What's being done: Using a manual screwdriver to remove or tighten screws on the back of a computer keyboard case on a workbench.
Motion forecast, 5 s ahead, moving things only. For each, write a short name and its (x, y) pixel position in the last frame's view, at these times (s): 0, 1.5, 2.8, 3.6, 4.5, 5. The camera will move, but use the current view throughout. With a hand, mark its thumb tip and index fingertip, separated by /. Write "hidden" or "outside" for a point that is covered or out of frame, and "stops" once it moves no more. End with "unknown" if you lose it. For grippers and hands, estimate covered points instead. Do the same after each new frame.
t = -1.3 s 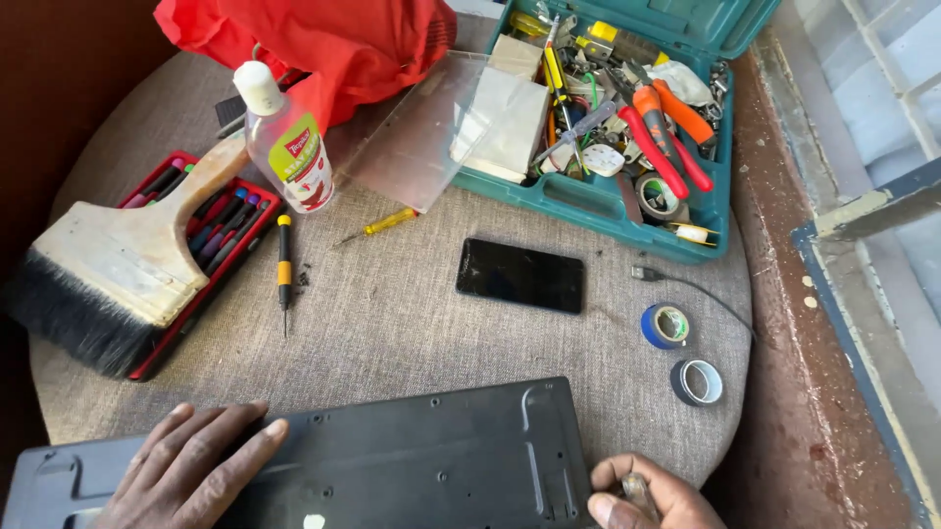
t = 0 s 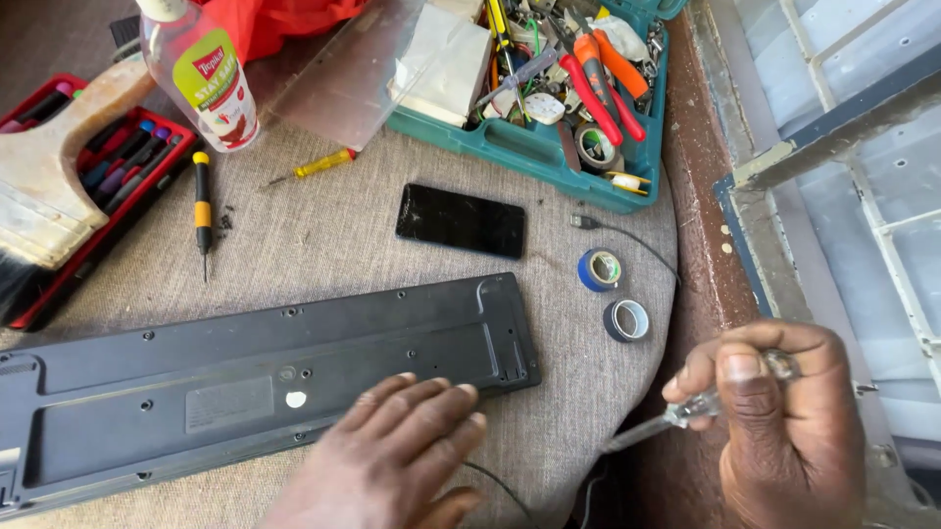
clear-handled tester screwdriver: (698, 407) (403, 257) (401, 270) stops
small yellow screwdriver with red cap: (316, 166) (316, 166) (652, 354) (598, 360) (586, 368) (587, 364)
left hand: (477, 499)/(475, 422) (217, 190)/(220, 195) (518, 484)/(504, 490) (494, 472)/(509, 412) (489, 467)/(507, 405) (488, 465)/(506, 405)
right hand: (736, 354)/(738, 341) (434, 254)/(428, 243) (649, 348)/(669, 331) (576, 373)/(604, 322) (569, 386)/(575, 347) (574, 380)/(580, 340)

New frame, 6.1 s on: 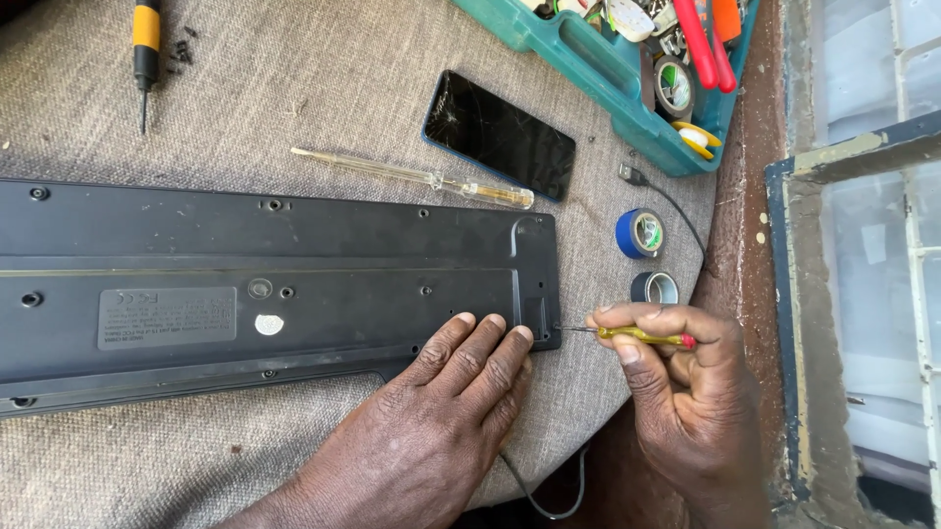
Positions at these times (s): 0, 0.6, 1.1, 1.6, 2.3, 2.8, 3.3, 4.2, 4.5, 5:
small yellow screwdriver with red cap: (629, 334) (633, 334) (626, 338) (604, 341) (573, 334) (575, 328) (577, 330) (567, 329) (574, 335) (670, 185)
left hand: (496, 444)/(531, 371) (496, 442)/(532, 372) (507, 437)/(533, 374) (496, 451)/(524, 386) (495, 445)/(526, 371) (501, 446)/(530, 379) (499, 448)/(526, 381) (498, 449)/(526, 377) (503, 453)/(522, 388) (510, 443)/(534, 379)
right hand: (625, 345)/(651, 328) (611, 336)/(648, 321) (615, 352)/(626, 323) (621, 358)/(597, 328) (624, 360)/(596, 343) (590, 330)/(631, 353) (591, 317)/(641, 352) (609, 344)/(601, 343) (583, 338)/(603, 348) (644, 210)/(680, 220)

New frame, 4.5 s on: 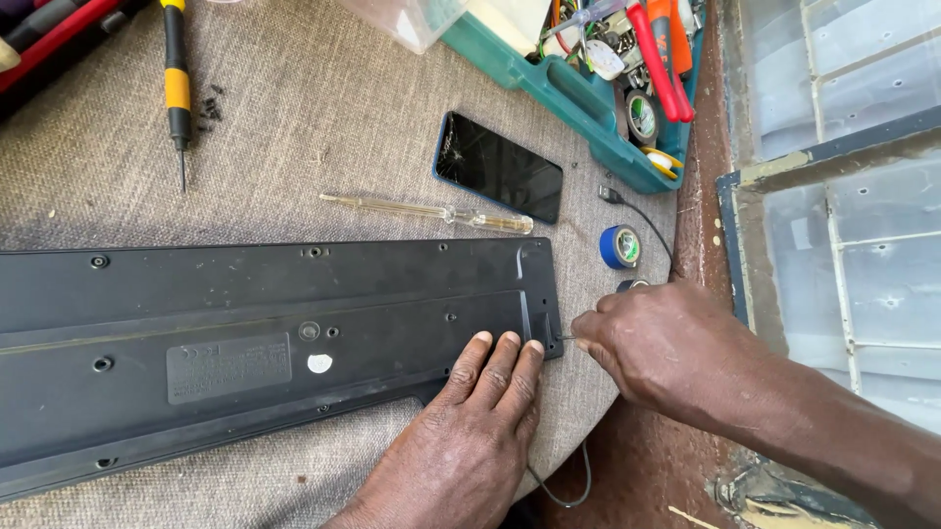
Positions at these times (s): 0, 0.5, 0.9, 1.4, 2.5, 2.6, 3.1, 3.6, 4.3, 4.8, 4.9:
small yellow screwdriver with red cap: (572, 339) (650, 212) (596, 219) (438, 159) (303, 143) (334, 167) (364, 200) (325, 206) (339, 204) stops
left hand: (525, 450)/(533, 391) (531, 440)/(545, 382) (528, 455)/(551, 446) (357, 453)/(350, 434) (337, 484)/(321, 482) (344, 482)/(322, 478) (353, 458)/(340, 450) (381, 441)/(362, 359) (371, 434)/(357, 363) stops
right hand: (581, 342)/(597, 348) (634, 235)/(663, 242) (587, 225)/(575, 194) (424, 173)/(418, 153) (261, 163)/(269, 149) (276, 182)/(308, 185) (325, 231)/(383, 229) (310, 235)/(350, 232) (306, 240)/(325, 245) (304, 241)/(331, 242) (307, 243)/(322, 241)

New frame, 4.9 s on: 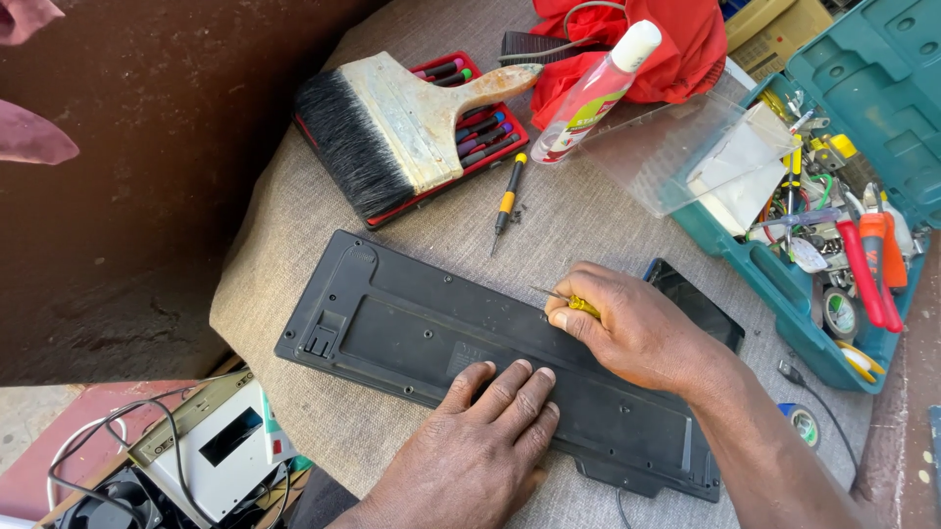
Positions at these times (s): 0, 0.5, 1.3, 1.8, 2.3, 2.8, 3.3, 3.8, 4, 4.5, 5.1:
clear-handled tester screwdriver: (706, 333) (706, 333) (706, 333) (706, 333) (706, 333) (716, 341) (897, 314) outside (882, 333) (798, 310) (780, 320)
small yellow screwdriver with red cap: (578, 303) (593, 294) (590, 252) stops
left hand: (548, 465)/(554, 410) (548, 468)/(555, 410) (542, 319)/(542, 314) (547, 321)/(553, 312) (555, 325)/(560, 323) (554, 325)/(559, 325) (554, 323)/(556, 325) (556, 323)/(560, 320) (549, 319)/(556, 317) stops
right hand: (555, 316)/(560, 318) (568, 300)/(557, 292) (753, 351)/(727, 336) (749, 388)/(718, 366) (755, 374)/(724, 356) (678, 346)/(688, 362) (769, 333)/(769, 299) (813, 309)/(810, 275) (750, 306)/(843, 228) (705, 294)/(773, 226) (706, 292)/(770, 225)

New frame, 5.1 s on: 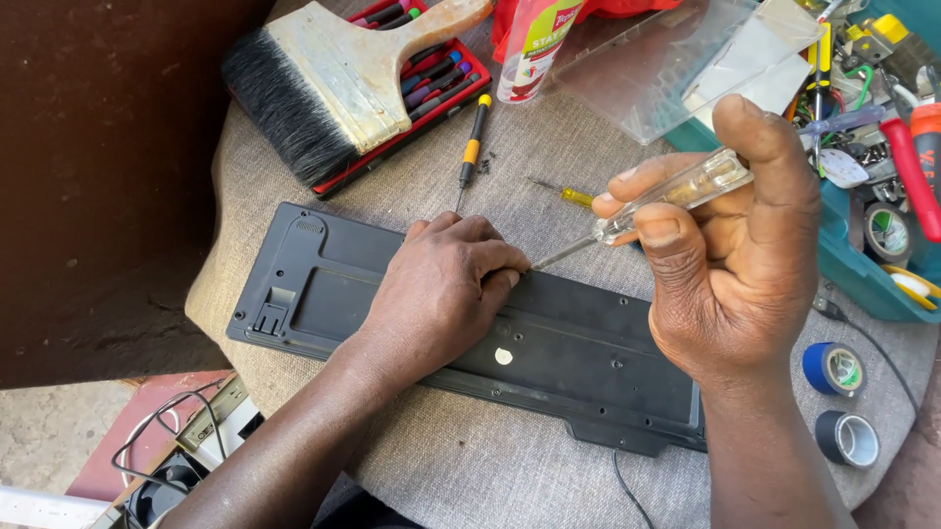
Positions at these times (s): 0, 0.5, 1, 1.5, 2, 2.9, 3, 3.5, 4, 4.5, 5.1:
clear-handled tester screwdriver: (638, 213) (633, 213) (635, 206) (633, 208) (629, 215) (600, 204) (602, 205) (603, 218) (593, 216) (595, 214) (586, 228)
right hand: (656, 214)/(727, 114) (650, 210)/(715, 113) (657, 198)/(720, 97) (656, 201)/(714, 106) (643, 215)/(709, 119) (589, 206)/(633, 109) (595, 205)/(639, 114) (555, 223)/(616, 145) (557, 210)/(587, 136) (577, 213)/(591, 114) (570, 247)/(569, 176)

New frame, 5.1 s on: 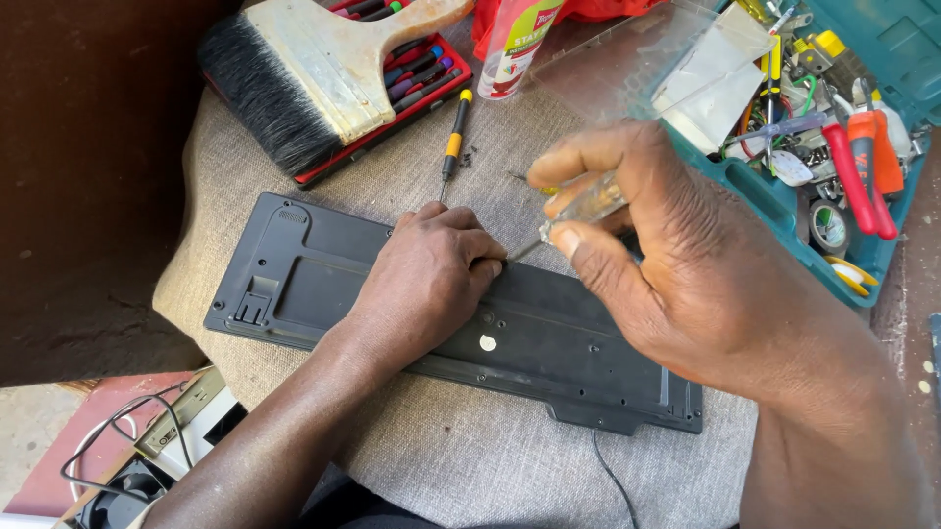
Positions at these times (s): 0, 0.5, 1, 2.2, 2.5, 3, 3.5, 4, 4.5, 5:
clear-handled tester screwdriver: (576, 215) (586, 200) (591, 207) (611, 234) (585, 246) (549, 239) (569, 226) (584, 206) (591, 209) (586, 188)
right hand: (563, 231)/(563, 165) (562, 223)/(600, 148) (572, 222)/(590, 131) (551, 244)/(653, 210) (599, 270)/(595, 236) (536, 212)/(629, 226) (565, 243)/(562, 216) (557, 207)/(606, 155) (569, 225)/(590, 194) (537, 186)/(604, 151)

